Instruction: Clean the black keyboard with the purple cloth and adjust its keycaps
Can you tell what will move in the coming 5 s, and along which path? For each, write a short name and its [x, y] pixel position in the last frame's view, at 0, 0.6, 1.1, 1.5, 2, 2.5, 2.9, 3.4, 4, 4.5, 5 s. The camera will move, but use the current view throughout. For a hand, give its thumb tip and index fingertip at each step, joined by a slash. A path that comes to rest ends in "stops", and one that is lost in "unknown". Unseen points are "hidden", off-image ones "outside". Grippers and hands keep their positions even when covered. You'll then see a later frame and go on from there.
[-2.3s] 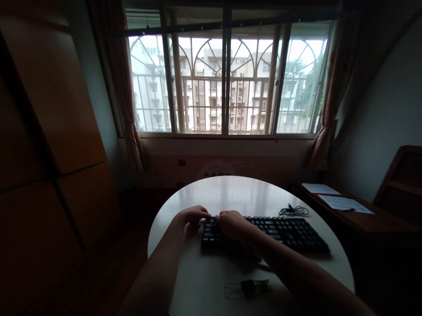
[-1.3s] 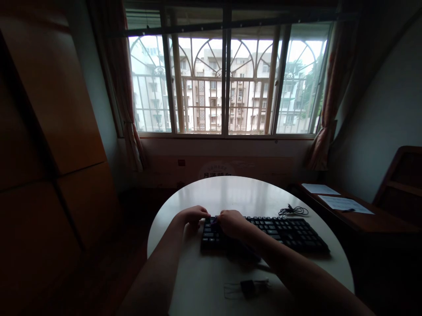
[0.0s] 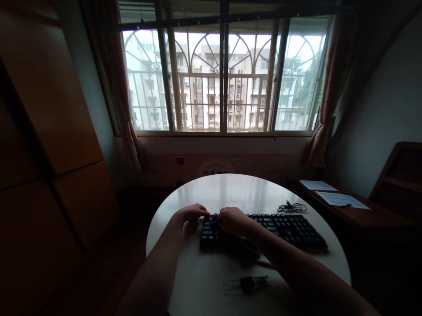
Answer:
left hand: [211, 217]/[207, 218] [214, 210]/[208, 215] [216, 209]/[216, 210] [217, 211]/[216, 213] [215, 219]/[218, 215] [216, 222]/[220, 215] stops
right hand: [221, 223]/[221, 226] [226, 224]/[222, 226] [225, 225]/[219, 223] [226, 226]/[218, 220] [227, 225]/[219, 219] [230, 218]/[223, 217] [229, 224]/[220, 222] stops

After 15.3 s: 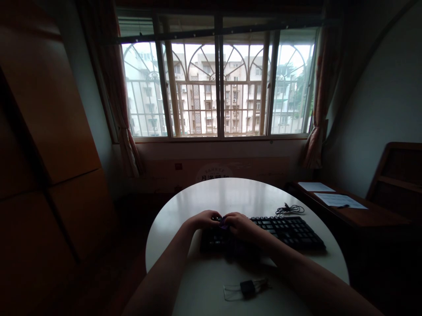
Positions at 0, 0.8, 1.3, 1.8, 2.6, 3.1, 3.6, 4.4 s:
right hand: [230, 228]/[219, 224] [231, 227]/[223, 226] [231, 226]/[223, 226] [229, 229]/[225, 228] stops

